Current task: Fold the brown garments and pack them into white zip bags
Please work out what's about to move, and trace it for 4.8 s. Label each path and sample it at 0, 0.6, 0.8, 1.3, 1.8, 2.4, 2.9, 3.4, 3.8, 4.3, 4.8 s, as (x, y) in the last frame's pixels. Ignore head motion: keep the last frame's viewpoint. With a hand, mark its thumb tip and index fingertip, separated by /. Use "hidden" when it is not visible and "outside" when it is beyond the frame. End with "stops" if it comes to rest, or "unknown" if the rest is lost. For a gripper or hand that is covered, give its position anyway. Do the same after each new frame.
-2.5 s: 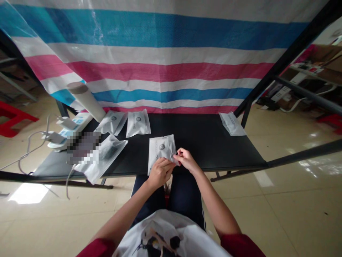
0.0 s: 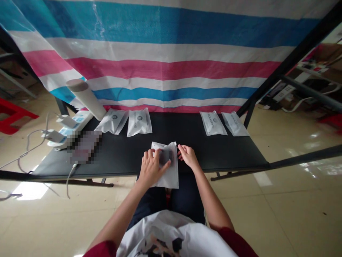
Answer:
white zip bag with barcode label: (165, 165) (164, 160) (164, 159) (165, 158) (166, 159) (172, 159) (172, 159) (172, 159) hidden hidden hidden
dark brown garment: hidden hidden hidden hidden hidden (175, 149) (172, 150) (174, 145) (171, 151) (165, 151) (164, 151)
left hand: (170, 161)/(163, 150) (171, 139)/(172, 140) (172, 139)/(172, 140) (170, 151)/(166, 139) (170, 156)/(165, 142) (168, 151)/(164, 140) (158, 155)/(157, 143) (157, 150)/(157, 151) (156, 154)/(155, 156) (154, 161)/(148, 150) (153, 162)/(148, 148)
right hand: (179, 145)/(177, 150) (175, 155)/(174, 160) (176, 172)/(174, 179) (179, 159)/(175, 159) (172, 152)/(173, 149) (192, 141)/(186, 146) (186, 154)/(186, 152) (198, 146)/(193, 148) (187, 151)/(184, 149) (183, 157)/(186, 148) (185, 156)/(186, 149)

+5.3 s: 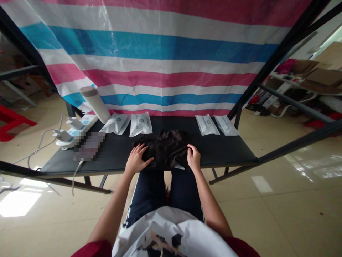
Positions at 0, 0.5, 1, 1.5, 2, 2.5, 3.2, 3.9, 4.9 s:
dark brown garment: (163, 149) (162, 149) (162, 149) (160, 149) (159, 148) (171, 147) (171, 150) (171, 147) (170, 146)
left hand: (153, 158)/(148, 147) outside/(199, 256) outside (133, 156)/(129, 156) (140, 150)/(138, 152) (167, 152)/(168, 147) (154, 169)/(162, 161) (155, 154)/(155, 158) (156, 148)/(155, 144)
right hand: (189, 149)/(186, 146) (191, 148)/(188, 148) (190, 148)/(187, 149) (187, 149)/(184, 151) (183, 151)/(181, 151) (183, 151)/(181, 150) (186, 176)/(182, 159) (186, 151)/(186, 155) (183, 146)/(182, 143)

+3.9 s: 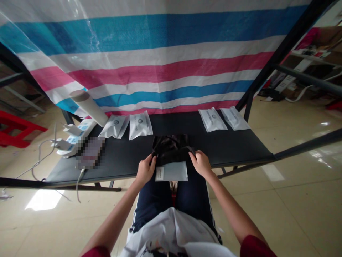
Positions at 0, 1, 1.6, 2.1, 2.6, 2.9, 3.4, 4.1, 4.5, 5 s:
left hand: (156, 158)/(156, 162) (157, 151)/(156, 146) (152, 156)/(156, 157) (160, 159)/(158, 149) (159, 156)/(156, 155) (163, 160)/(158, 157) (180, 172)/(182, 168) (167, 178)/(176, 169) (169, 156)/(169, 149) (170, 151)/(170, 144)
right hand: (190, 153)/(190, 157) (187, 146)/(185, 142) (192, 149)/(188, 150) (191, 155)/(191, 146) (192, 143)/(192, 140) (187, 132)/(188, 128) (170, 136)/(170, 132) (171, 140)/(171, 138) (179, 136)/(179, 129) (172, 162)/(170, 151)

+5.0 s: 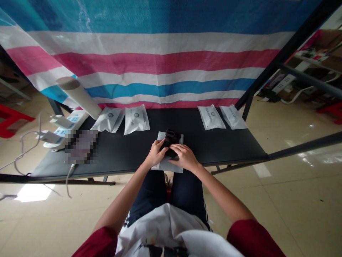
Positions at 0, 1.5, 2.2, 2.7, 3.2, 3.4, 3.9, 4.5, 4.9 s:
white zip bag with barcode label: (168, 153) (168, 153) (160, 152) (161, 149) (164, 153) (165, 153) (169, 153) (166, 151) (164, 151)
dark brown garment: (170, 143) (174, 142) (191, 150) (176, 152) hidden hidden hidden hidden hidden
left hand: (167, 148)/(167, 140) (175, 140)/(169, 136) (175, 155)/(174, 156) (169, 147)/(170, 149) (178, 151)/(178, 154) (180, 151)/(178, 152) (171, 155)/(170, 145) (173, 159)/(172, 146) (175, 173)/(176, 172)
right hand: (169, 159)/(168, 148) (176, 141)/(173, 138) (196, 145)/(185, 149) (178, 153)/(177, 154) (172, 144)/(172, 148) (171, 146)/(173, 150) (175, 148)/(177, 144) (183, 149)/(182, 150) (176, 167)/(182, 168)

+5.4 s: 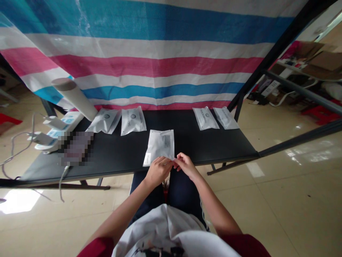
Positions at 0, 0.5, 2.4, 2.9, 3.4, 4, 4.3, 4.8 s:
white zip bag with barcode label: (160, 148) (161, 152) (212, 108) (218, 114) stops
left hand: (172, 165)/(174, 166) (175, 167)/(177, 168) (163, 178)/(167, 177) (149, 178)/(151, 178) (91, 157)/(69, 154) (78, 161)/(48, 159) (75, 163)/(45, 160) (76, 164)/(48, 161)
right hand: (173, 159)/(178, 161) (175, 161)/(179, 160) (218, 106)/(215, 106) (225, 114)/(222, 111) (226, 126)/(227, 125) (214, 139)/(216, 138) (195, 135)/(196, 135) (150, 126)/(152, 122)

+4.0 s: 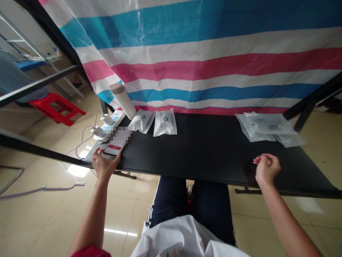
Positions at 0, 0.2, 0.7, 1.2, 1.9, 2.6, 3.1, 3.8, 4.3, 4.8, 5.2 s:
white zip bag with round logo: (165, 123) (165, 123) (165, 123) (165, 123) (199, 154) (199, 157) (198, 156) (198, 153) (198, 153) (199, 153) (200, 155)
right hand: (260, 155)/(263, 155) (233, 147)/(234, 146) (181, 129)/(183, 125) (176, 130)/(178, 126) (216, 168)/(214, 163) (207, 133)/(204, 134) (204, 134)/(202, 136) (211, 174)/(210, 170) (204, 155)/(203, 154) (202, 153)/(204, 150) (232, 153)/(230, 151)

